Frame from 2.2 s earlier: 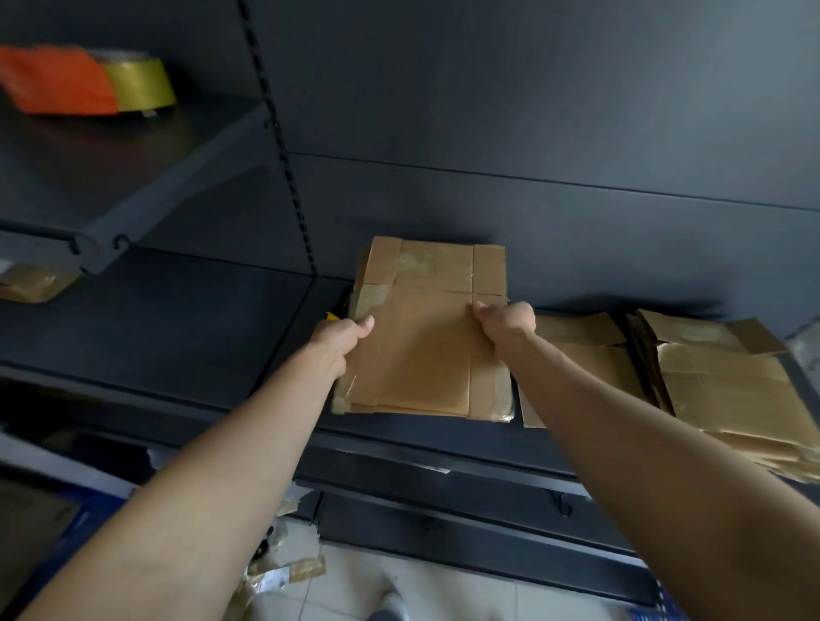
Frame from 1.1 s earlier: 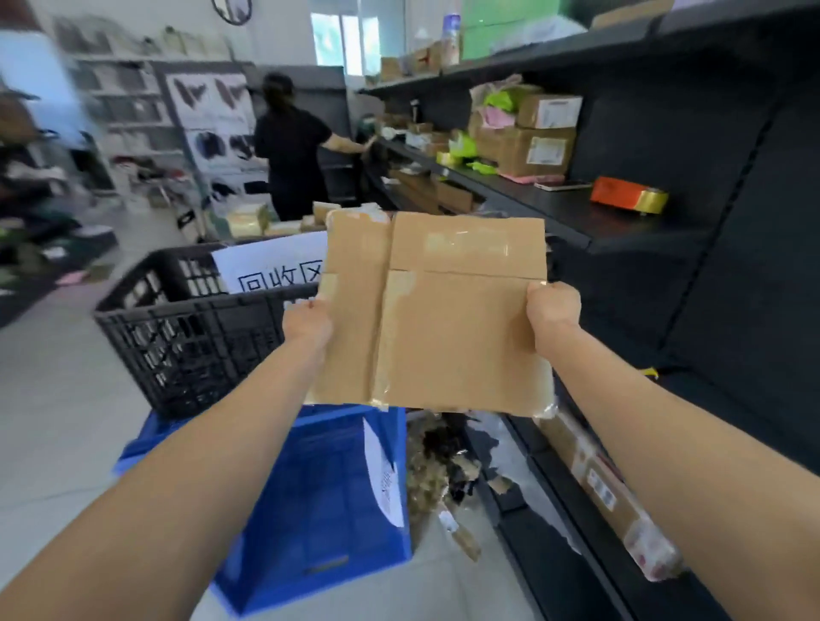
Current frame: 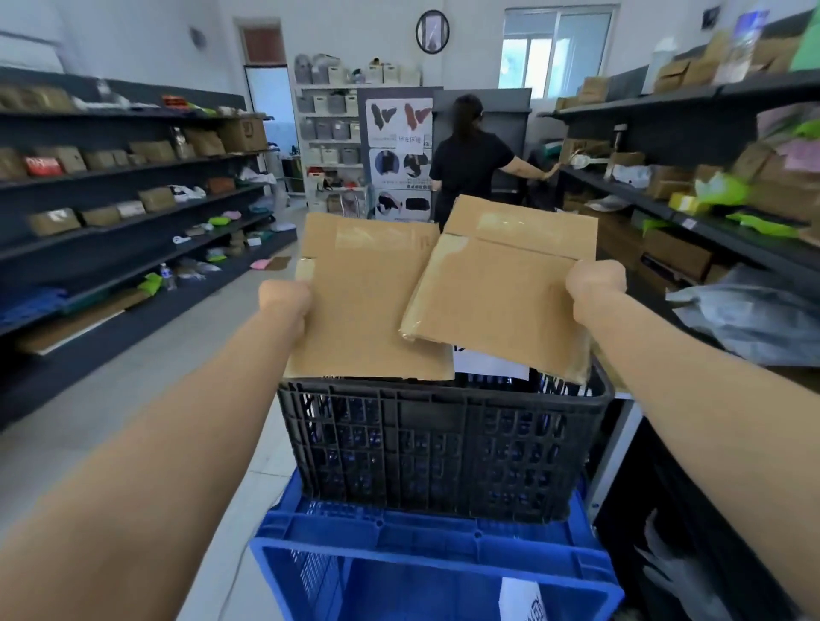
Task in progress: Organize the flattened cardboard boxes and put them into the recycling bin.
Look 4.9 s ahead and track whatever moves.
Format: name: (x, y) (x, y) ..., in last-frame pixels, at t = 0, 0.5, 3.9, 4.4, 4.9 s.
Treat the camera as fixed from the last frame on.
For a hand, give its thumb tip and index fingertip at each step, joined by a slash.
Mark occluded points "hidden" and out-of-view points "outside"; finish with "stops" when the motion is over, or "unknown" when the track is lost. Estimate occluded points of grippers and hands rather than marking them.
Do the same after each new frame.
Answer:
large flattened cardboard box with taped edge: (504, 286) (483, 336) (461, 417) (480, 424) (398, 424)
large flattened brown cardboard box: (363, 301) (368, 346) (371, 428) (381, 429) hidden
left hand: (306, 276)/(289, 291) (335, 324)/(334, 334) (354, 413)/(356, 409) (355, 410)/(366, 413) (357, 407)/(351, 408)
right hand: (583, 263)/(590, 265) (534, 304)/(538, 307) (508, 395)/(493, 398) (533, 400)/(522, 402) (455, 406)/(460, 411)

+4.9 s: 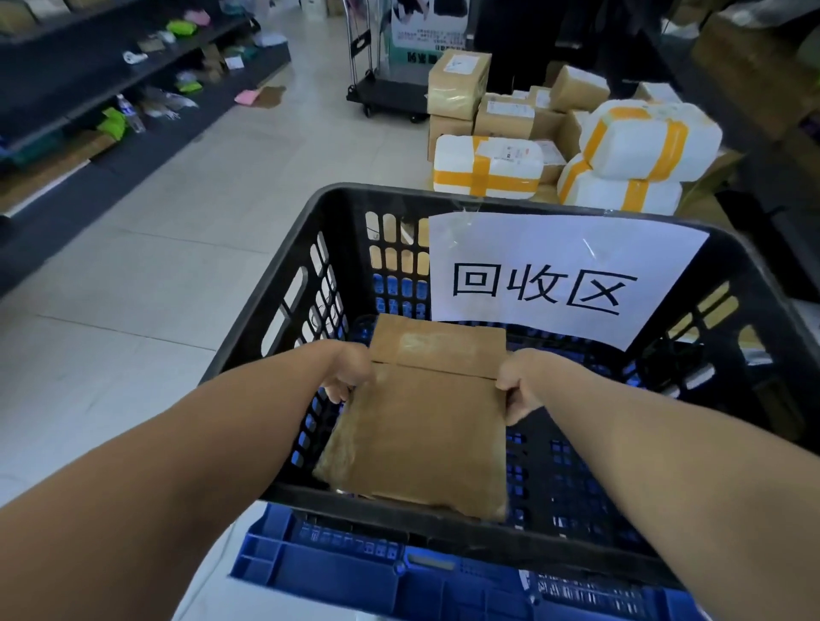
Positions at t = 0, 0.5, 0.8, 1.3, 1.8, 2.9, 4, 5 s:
large flattened cardboard box with taped edge: (427, 414) (407, 408) (428, 422) (428, 422) hidden hidden hidden hidden
left hand: (367, 384)/(360, 376) (349, 337)/(353, 341) (435, 289)/(425, 296) unknown
right hand: (511, 390)/(515, 386) (484, 359)/(479, 363) (512, 315)/(535, 304) unknown

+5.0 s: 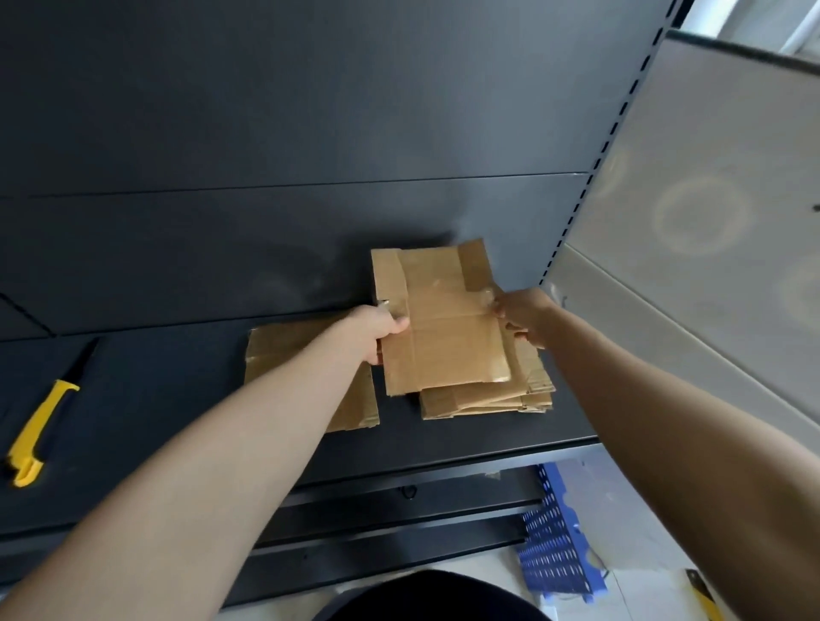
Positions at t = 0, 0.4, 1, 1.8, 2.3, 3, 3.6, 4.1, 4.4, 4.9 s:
small flattened cardboard box with raised flap: (441, 318) (379, 333) (341, 330) (184, 355) (149, 397) (151, 387) stops
flattened cardboard box with clear tape: (493, 391) (476, 352) (468, 351) (311, 382) (305, 385) (304, 379) (303, 370) stops
small flattened cardboard box with taped flap: hidden hidden (479, 346) (479, 346) (479, 346) (479, 346) (479, 346) (483, 348) (498, 314) (331, 291)
left hand: (409, 323)/(397, 326) (347, 328)/(335, 325) (306, 332)/(303, 327) (158, 358)/(164, 353) (131, 394)/(103, 388) (267, 408)/(283, 348) (281, 381)/(299, 328) (456, 355)/(443, 348) (465, 312)/(464, 309) (296, 291)/(261, 274)
right hand: (500, 313)/(498, 310) (480, 351)/(516, 335) (503, 326)/(507, 320) (364, 370)/(368, 367) (322, 379)/(363, 361) (331, 377)/(377, 353) (414, 326)/(431, 318) (500, 351)/(536, 353) (530, 309)/(549, 323) (367, 279)/(396, 281)

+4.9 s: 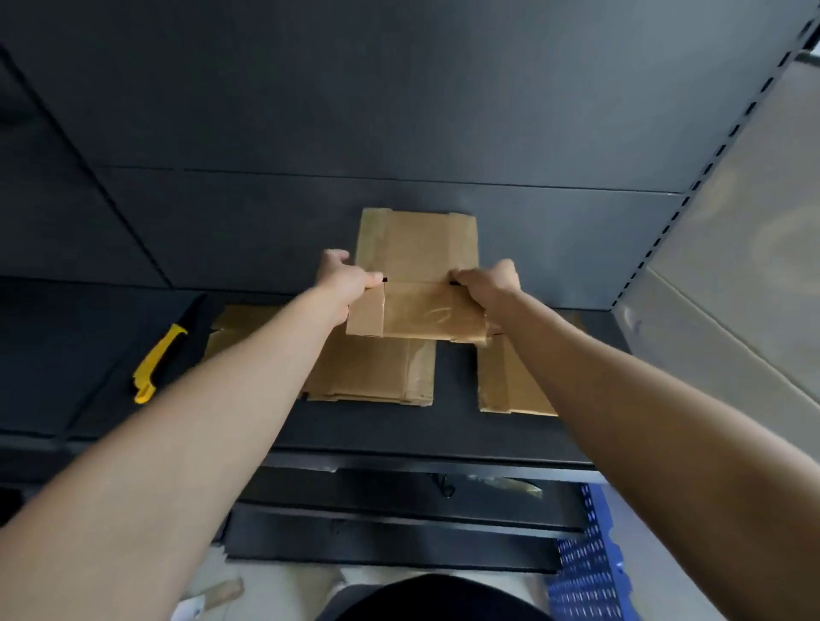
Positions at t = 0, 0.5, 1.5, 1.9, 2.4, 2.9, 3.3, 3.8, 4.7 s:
flattened brown cardboard box: hidden hidden hidden hidden hidden (355, 301) (314, 300) (75, 471) hidden
flattened cardboard box with clear tape: (374, 366) (374, 366) (374, 366) (376, 351) (397, 332) (429, 306) (419, 300) (255, 365) hidden
small flattened cardboard box with taped flap: (416, 275) (232, 341) (229, 323) (229, 323) (229, 323) (229, 323) (229, 323) hidden hidden
left hand: (381, 273)/(352, 255) (198, 332)/(183, 323) (342, 364)/(351, 320) (340, 375)/(351, 324) (368, 312)/(334, 288) (363, 278)/(371, 286) (297, 271)/(306, 287) outside/(58, 432) unknown
right hand: (446, 271)/(471, 277) (351, 321)/(357, 325) (377, 354)/(443, 335) (378, 354)/(441, 337) (426, 327)/(441, 330) (475, 300)/(475, 304) (465, 284)/(471, 292) (305, 300)/(305, 290) unknown

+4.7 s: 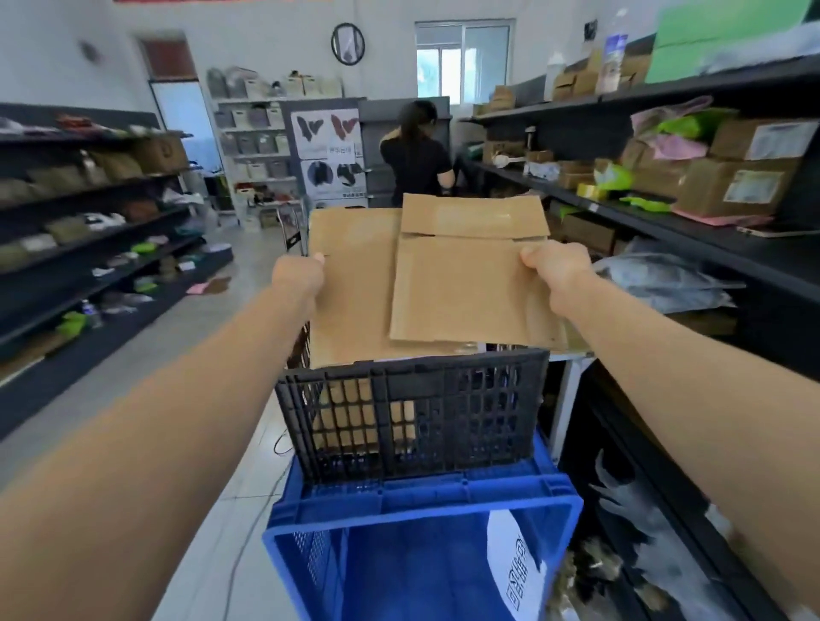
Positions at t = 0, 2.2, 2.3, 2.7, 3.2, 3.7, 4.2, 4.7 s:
flattened cardboard box with clear tape: (471, 273) hidden (461, 394) (461, 393) (458, 362) hidden hidden hidden

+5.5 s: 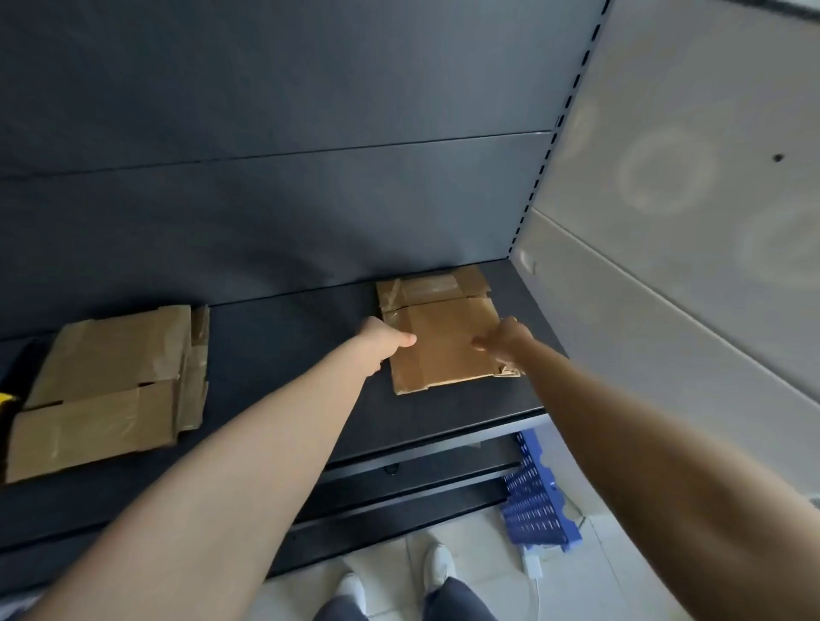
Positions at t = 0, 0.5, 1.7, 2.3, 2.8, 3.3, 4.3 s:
small flattened cardboard box with taped flap: (105, 391) (105, 391) (141, 382) (162, 377) (135, 370) outside hidden
flattened cardboard box with torn corner: (445, 330) (414, 323) (292, 355) (299, 353) (312, 329) (206, 354) hidden
left hand: (419, 339)/(390, 337) (394, 329)/(355, 333) (128, 388)/(65, 391) (141, 385)/(100, 393) (100, 378)/(62, 376) outside unknown
right hand: (465, 340)/(508, 327) (434, 329)/(453, 327) (311, 355)/(335, 352) (315, 353)/(342, 351) (352, 316)/(373, 302) (257, 313)/(275, 297) unknown

